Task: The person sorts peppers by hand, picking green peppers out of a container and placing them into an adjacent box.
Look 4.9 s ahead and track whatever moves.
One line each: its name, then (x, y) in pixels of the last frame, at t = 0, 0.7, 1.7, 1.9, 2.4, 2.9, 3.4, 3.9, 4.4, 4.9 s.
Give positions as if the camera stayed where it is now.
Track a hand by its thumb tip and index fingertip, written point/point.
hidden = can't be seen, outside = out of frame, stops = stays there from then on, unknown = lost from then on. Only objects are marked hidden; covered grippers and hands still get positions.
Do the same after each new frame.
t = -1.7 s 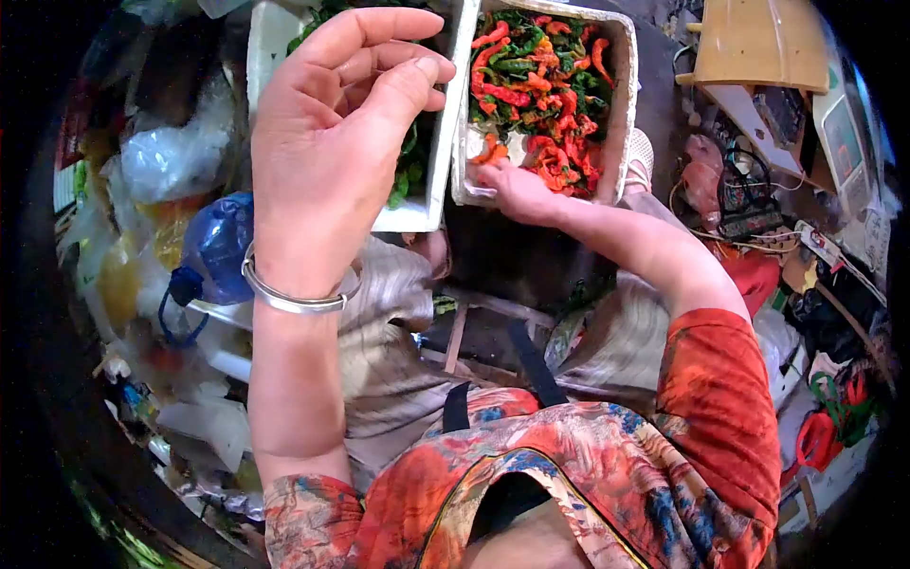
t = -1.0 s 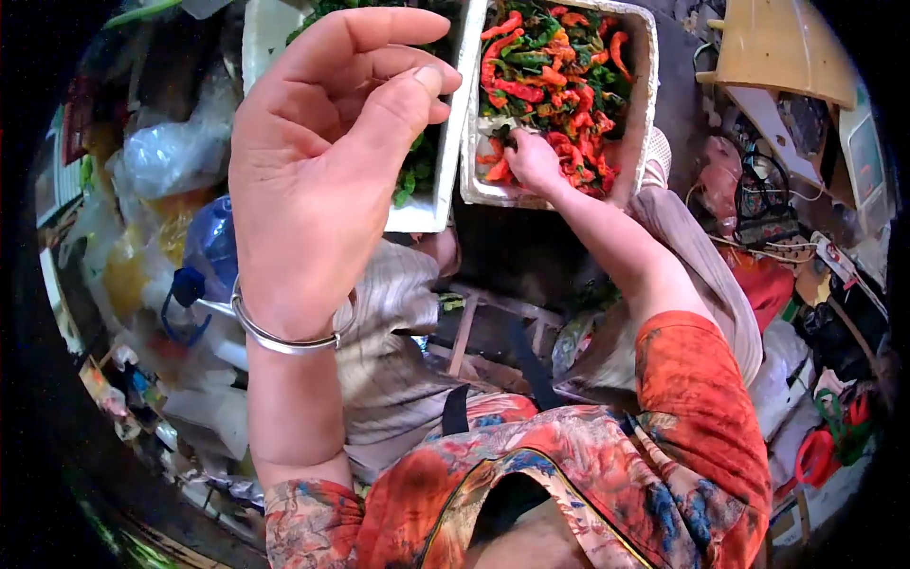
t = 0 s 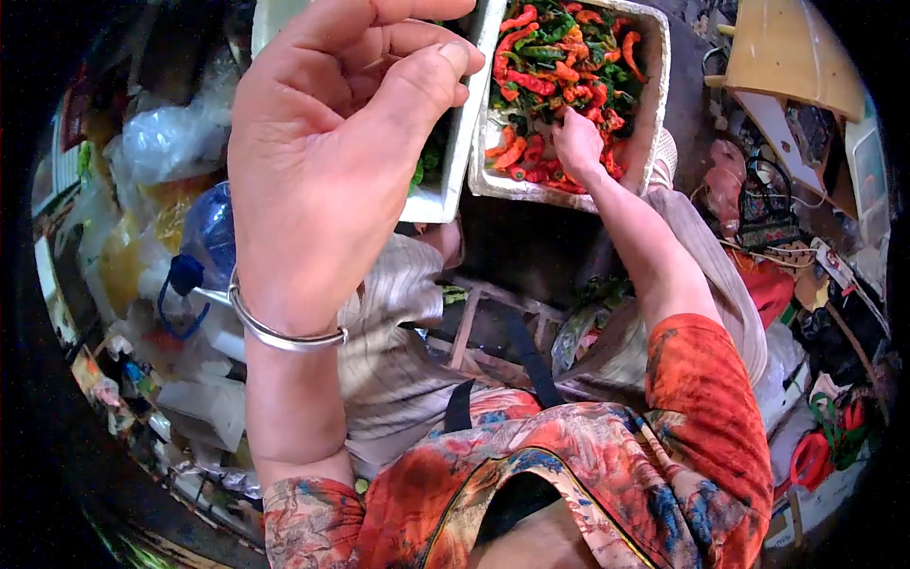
small dark green pepper: hidden (588, 123) outside outside hidden hidden hidden hidden hidden hidden
shriveled green and red pepper: hidden hidden hidden hidden hidden hidden hidden hidden (579, 152) outside
left hand: (455, 36)/(466, 3) (495, 48)/(510, 3) (499, 93)/(512, 38) (473, 71)/(484, 23) (535, 62)/(535, 13) (518, 54)/(523, 10) (498, 68)/(498, 26) (505, 61)/(505, 22) (566, 82)/(561, 42) (593, 110)/(601, 70)
right hand: (556, 125)/(564, 120) (598, 116)/(608, 123) outside outside (543, 122)/(542, 116) (516, 133)/(528, 124) (520, 116)/(521, 104) (577, 119)/(555, 109) (592, 157)/(572, 144) outside

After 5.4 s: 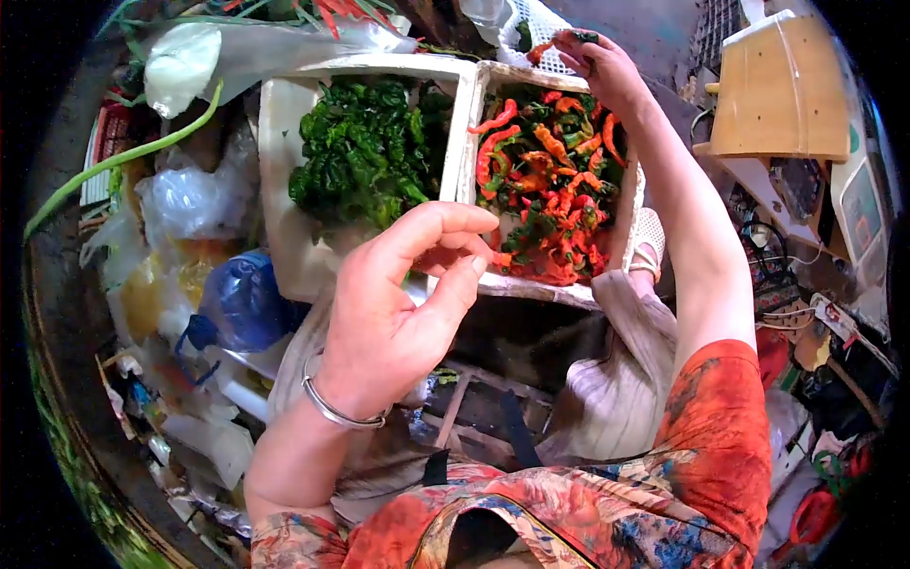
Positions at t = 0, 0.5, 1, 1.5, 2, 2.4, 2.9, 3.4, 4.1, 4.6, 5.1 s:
handful of green peppers: hidden hidden hidden hidden (584, 221) (510, 230) (467, 230) (507, 252) (507, 210) (497, 203) (493, 210)
shriveled green and red pepper: (555, 44) (510, 24) hidden hidden hidden hidden hidden hidden hidden hidden hidden
left hand: (475, 265)/(486, 229) (493, 267)/(503, 231) (480, 260)/(487, 218) (531, 244)/(538, 211) (518, 244)/(527, 216) (504, 250)/(514, 216) (510, 240)/(497, 224) (522, 263)/(532, 186) (548, 236)/(540, 209) (542, 213)/(537, 202) (541, 225)/(531, 209)
right hand: (574, 39)/(563, 31) (526, 12)/(518, 2) (559, 86)/(550, 78) (544, 229)/(529, 219) (581, 237)/(568, 232) (550, 216)/(533, 206) (512, 248)/(512, 242) (525, 244)/(497, 226) (524, 299)/(503, 271) (521, 285)/(507, 249) (548, 244)/(525, 214)

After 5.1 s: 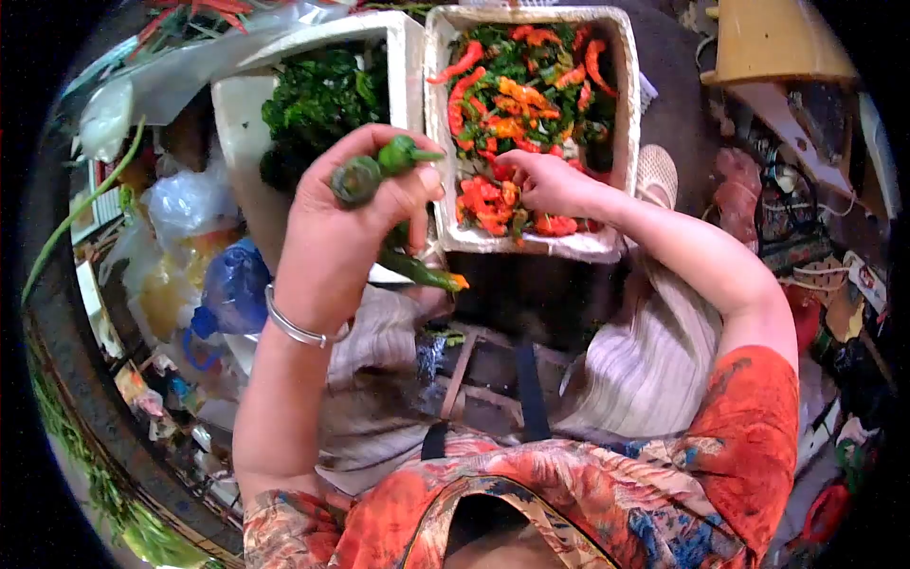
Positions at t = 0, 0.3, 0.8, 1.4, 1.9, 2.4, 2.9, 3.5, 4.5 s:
handful of green peppers: (377, 168) (359, 190) (324, 204) (324, 189) (345, 184) (366, 180) (353, 188) (346, 190) (339, 197)
left hand: (437, 174)/(435, 157) (419, 189)/(418, 174) (376, 201)/(378, 183) (383, 184)/(387, 167) unknown
right hand: (529, 192)/(500, 161) (492, 61)/(473, 35) outside (557, 186)/(535, 162) (565, 184)/(565, 164) (505, 250)/(475, 221) (529, 159)/(517, 148) (518, 162)/(517, 155) (518, 172)/(503, 157)

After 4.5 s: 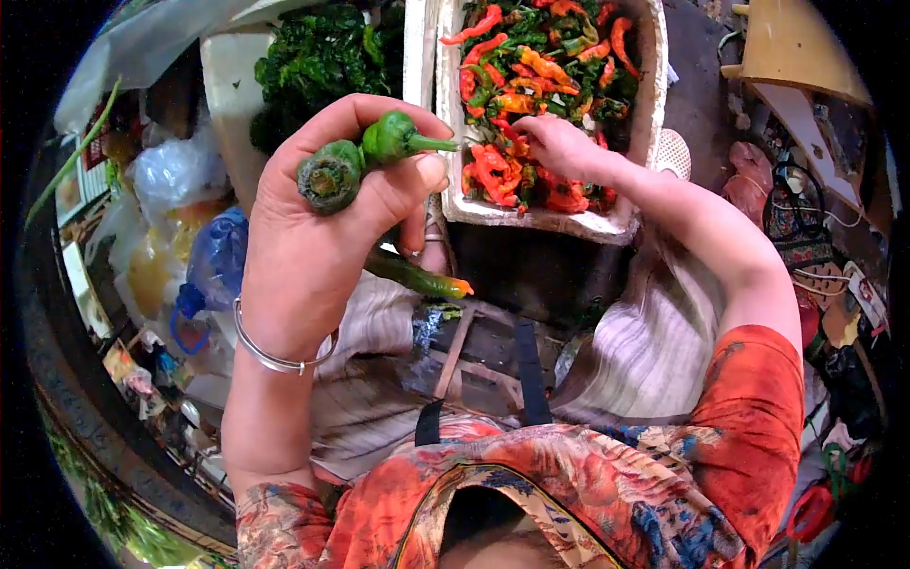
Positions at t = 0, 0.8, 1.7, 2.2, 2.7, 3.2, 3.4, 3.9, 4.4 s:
handful of green peppers: (357, 161) (344, 185) (362, 170) (348, 97) (407, 67) (427, 42) (426, 41) (441, 56) (457, 81)
red chili pepper: (513, 138) outside outside outside outside outside hidden hidden hidden
left hand: (444, 162)/(435, 140) (410, 185)/(415, 158) (432, 173)/(432, 146) (406, 93)/(422, 70) (468, 75)/(480, 51) (510, 47)/(493, 40) (487, 52)/(487, 33) (511, 76)/(501, 45) (518, 103)/(514, 72)
right hand: (533, 144)/(517, 127) outside outside outside outside outside (578, 41)/(566, 21) (563, 184)/(550, 173) (597, 90)/(596, 86)

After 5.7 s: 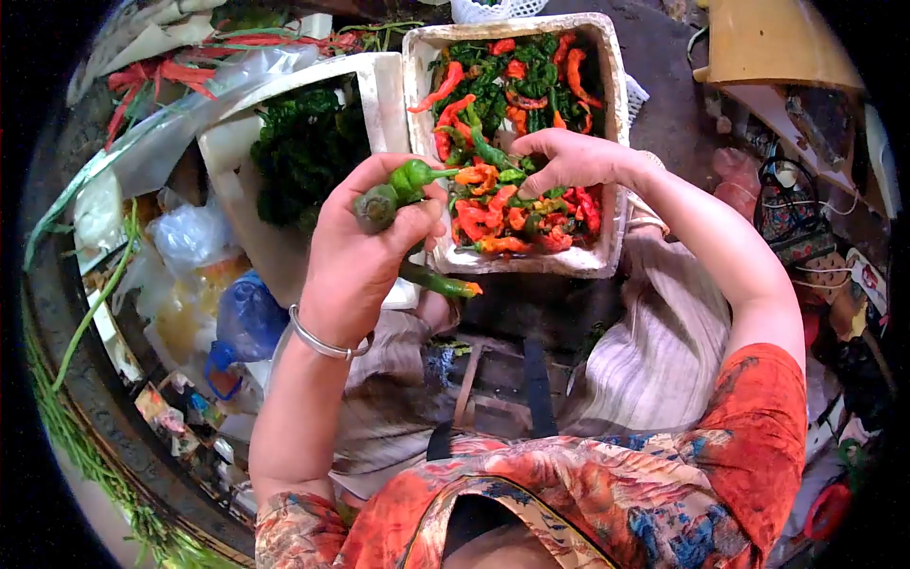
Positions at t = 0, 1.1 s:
left hand: (439, 205)/(437, 171) (281, 201)/(258, 129)
right hand: (526, 197)/(511, 170) (412, 159)/(395, 138)

